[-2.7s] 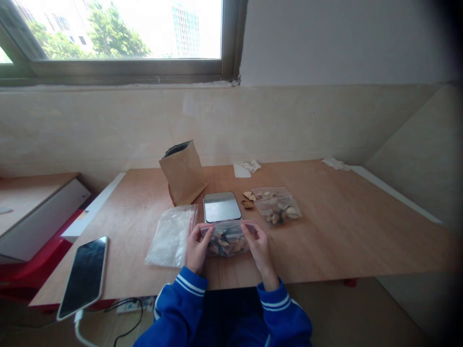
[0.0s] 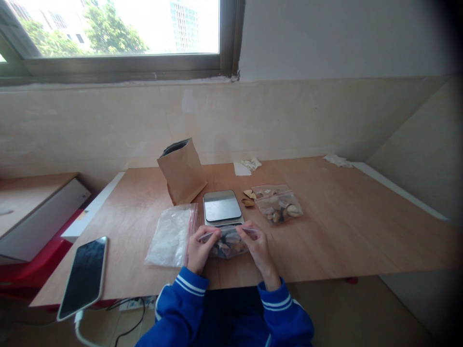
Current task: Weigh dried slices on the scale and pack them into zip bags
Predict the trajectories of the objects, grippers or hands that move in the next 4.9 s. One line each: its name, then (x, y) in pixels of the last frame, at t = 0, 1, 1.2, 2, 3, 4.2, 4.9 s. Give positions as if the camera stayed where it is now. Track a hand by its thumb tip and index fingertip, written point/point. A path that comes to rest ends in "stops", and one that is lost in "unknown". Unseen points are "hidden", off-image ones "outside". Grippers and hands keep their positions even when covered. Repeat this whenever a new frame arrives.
filled clear zip bag: (229, 242) (226, 247) (222, 249) (217, 251) (299, 218) (290, 212) (290, 212)
brown paper pouch: (182, 172) (182, 172) (182, 172) (182, 172) (182, 172) (191, 185) (195, 193)
small bunch of tan dried slices: (249, 198) (249, 198) (249, 198) (249, 198) (249, 198) (217, 199) hidden
left hand: (219, 232)/(219, 233) (223, 235)/(224, 233) (220, 234)/(221, 232) (195, 221)/(214, 235) (180, 200)/(177, 198) (179, 204)/(178, 197) (178, 206)/(182, 195)
right hand: (238, 230)/(238, 232) (228, 234)/(226, 235) (227, 233)/(226, 237) (234, 233)/(231, 239) (271, 213)/(275, 201) (224, 202)/(213, 192) (204, 193)/(191, 194)

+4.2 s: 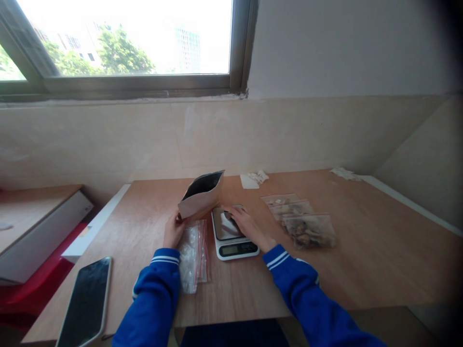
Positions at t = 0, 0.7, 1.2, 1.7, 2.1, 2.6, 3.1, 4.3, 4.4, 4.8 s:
brown paper pouch: (200, 199) (204, 207) (212, 213) (209, 212) (204, 208) (200, 191) (194, 187) stops
bunch of dark dried slices: hidden hidden hidden hidden (215, 211) (242, 197) (240, 227) (240, 223) stops
right hand: (235, 218)/(223, 207) (218, 210)/(204, 211) unknown

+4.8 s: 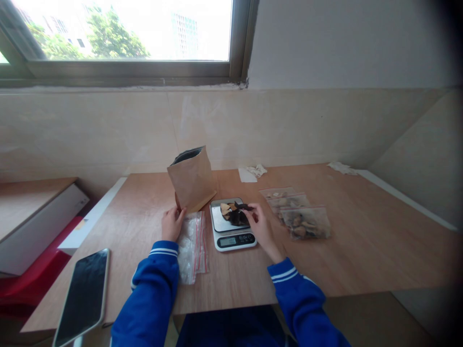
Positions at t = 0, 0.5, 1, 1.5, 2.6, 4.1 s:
bunch of dark dried slices: (237, 214) (238, 214) (228, 220) (233, 218) stops
left hand: (185, 209)/(185, 210) (185, 209)/(185, 211) (185, 209)/(185, 211) (185, 209)/(185, 210) (195, 251)/(193, 240) (183, 233)/(180, 236)
right hand: (247, 211)/(247, 207) (248, 212)/(246, 208) (229, 226)/(227, 226) (240, 221)/(238, 220) (264, 227)/(265, 236) (230, 252)/(226, 258)

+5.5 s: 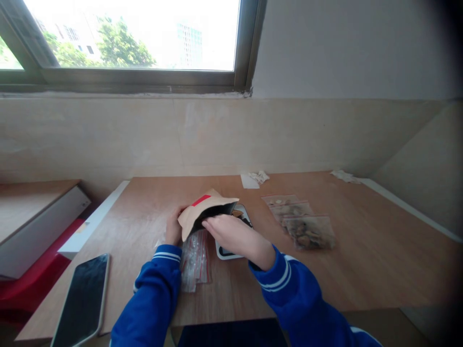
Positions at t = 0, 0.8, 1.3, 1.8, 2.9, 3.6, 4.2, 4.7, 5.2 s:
brown paper pouch: (203, 209) (206, 216) (204, 212) (195, 190) (184, 185) stops
clear zip bag with red seal: (188, 262) (188, 262) (188, 262) (188, 262) (188, 262) (188, 262) (188, 262) (188, 262) (178, 260)
curved brown dried slice: hidden hidden hidden (257, 200) hidden (263, 213) (259, 229) (265, 229) (247, 222)
small black dried slice: hidden hidden hidden hidden hidden (247, 227) (246, 226) (266, 234) hidden
left hand: (190, 218)/(191, 208) (187, 215)/(189, 208) (187, 216)/(188, 209) (185, 214)/(184, 208) (183, 211)/(179, 208) (180, 213)/(170, 204) (176, 215)/(168, 205) (174, 215)/(164, 206) (171, 249)/(176, 243)

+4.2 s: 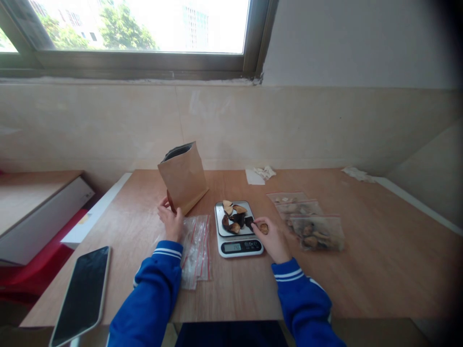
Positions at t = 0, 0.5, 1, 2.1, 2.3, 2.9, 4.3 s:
clear zip bag with red seal: (189, 256) (189, 256) (179, 254) (204, 280) (204, 281) (181, 253) (204, 223)
curved brown dried slice: (263, 227) (270, 227) (251, 219) (253, 224) (253, 224) hidden hidden
small black dried slice: (250, 223) (270, 232) hidden (273, 228) stops
left hand: (178, 209)/(169, 199) (176, 209)/(166, 199) (172, 244)/(177, 239) (208, 265)/(209, 274) (203, 268)/(206, 279) (167, 261)/(174, 268) (192, 222)/(192, 221)
right hand: (254, 225)/(255, 225) (273, 216)/(269, 215) (251, 215)/(251, 210) (217, 267)/(212, 258) (210, 265)/(207, 267) (252, 235)/(243, 226) (233, 212)/(227, 212)

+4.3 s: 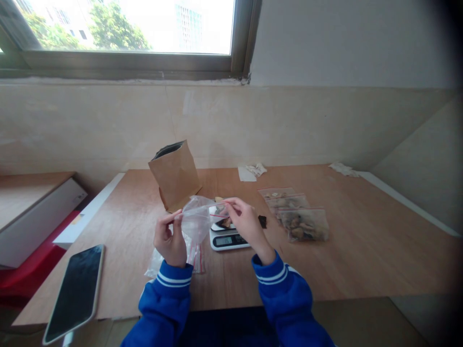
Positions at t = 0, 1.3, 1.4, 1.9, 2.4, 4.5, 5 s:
small bunch of tan dried slices: (220, 202) (220, 202) (220, 202) (220, 202) (220, 202) (194, 213) (189, 216)
bunch of dark dried slices: (226, 223) (226, 223) (221, 220) (208, 220) (193, 221) hidden hidden
left hand: (184, 218)/(184, 217) (179, 223)/(174, 215) (179, 224)/(174, 215) unknown
right hand: (222, 207)/(217, 208) (220, 208)/(215, 203) (218, 223)/(217, 212) (225, 219)/(220, 216) (198, 212)/(194, 208) (196, 195)/(196, 202) (187, 199)/(188, 191)

